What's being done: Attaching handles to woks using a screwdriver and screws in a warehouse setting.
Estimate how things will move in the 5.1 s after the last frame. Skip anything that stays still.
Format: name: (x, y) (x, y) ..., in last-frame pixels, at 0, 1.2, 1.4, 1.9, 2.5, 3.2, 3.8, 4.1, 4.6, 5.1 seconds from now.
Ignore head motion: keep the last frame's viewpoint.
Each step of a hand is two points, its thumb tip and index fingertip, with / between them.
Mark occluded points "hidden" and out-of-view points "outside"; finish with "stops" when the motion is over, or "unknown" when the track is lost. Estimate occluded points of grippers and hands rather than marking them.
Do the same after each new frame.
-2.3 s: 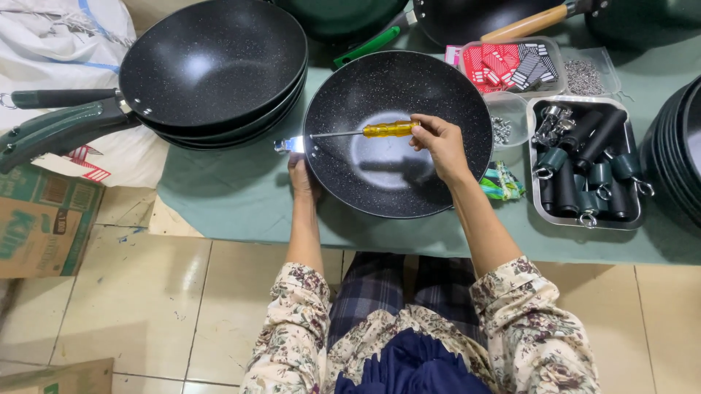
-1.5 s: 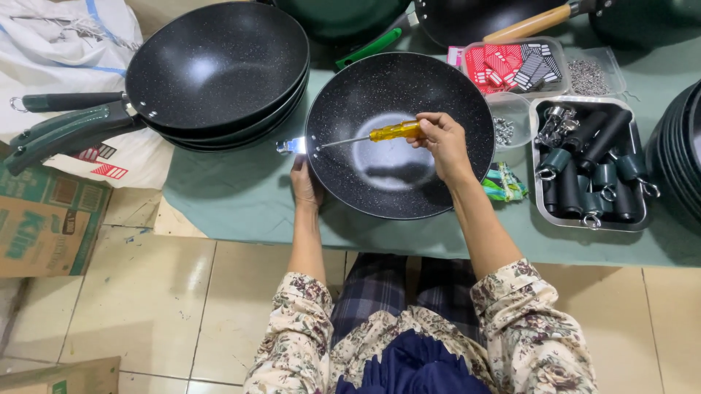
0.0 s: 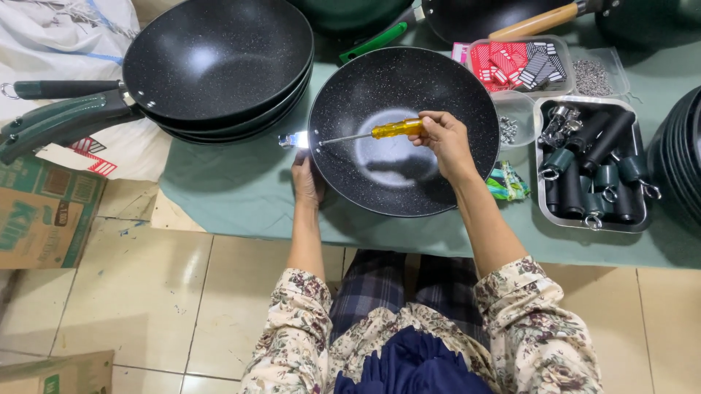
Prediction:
right hand: (425, 118)/(420, 114) (419, 128)/(421, 125) (420, 131)/(421, 123) (422, 128)/(421, 123) (422, 126)/(421, 124) (420, 127)/(420, 126) (420, 132)/(421, 121) (420, 127)/(419, 125) (423, 130)/(423, 117) (422, 124)/(422, 119)

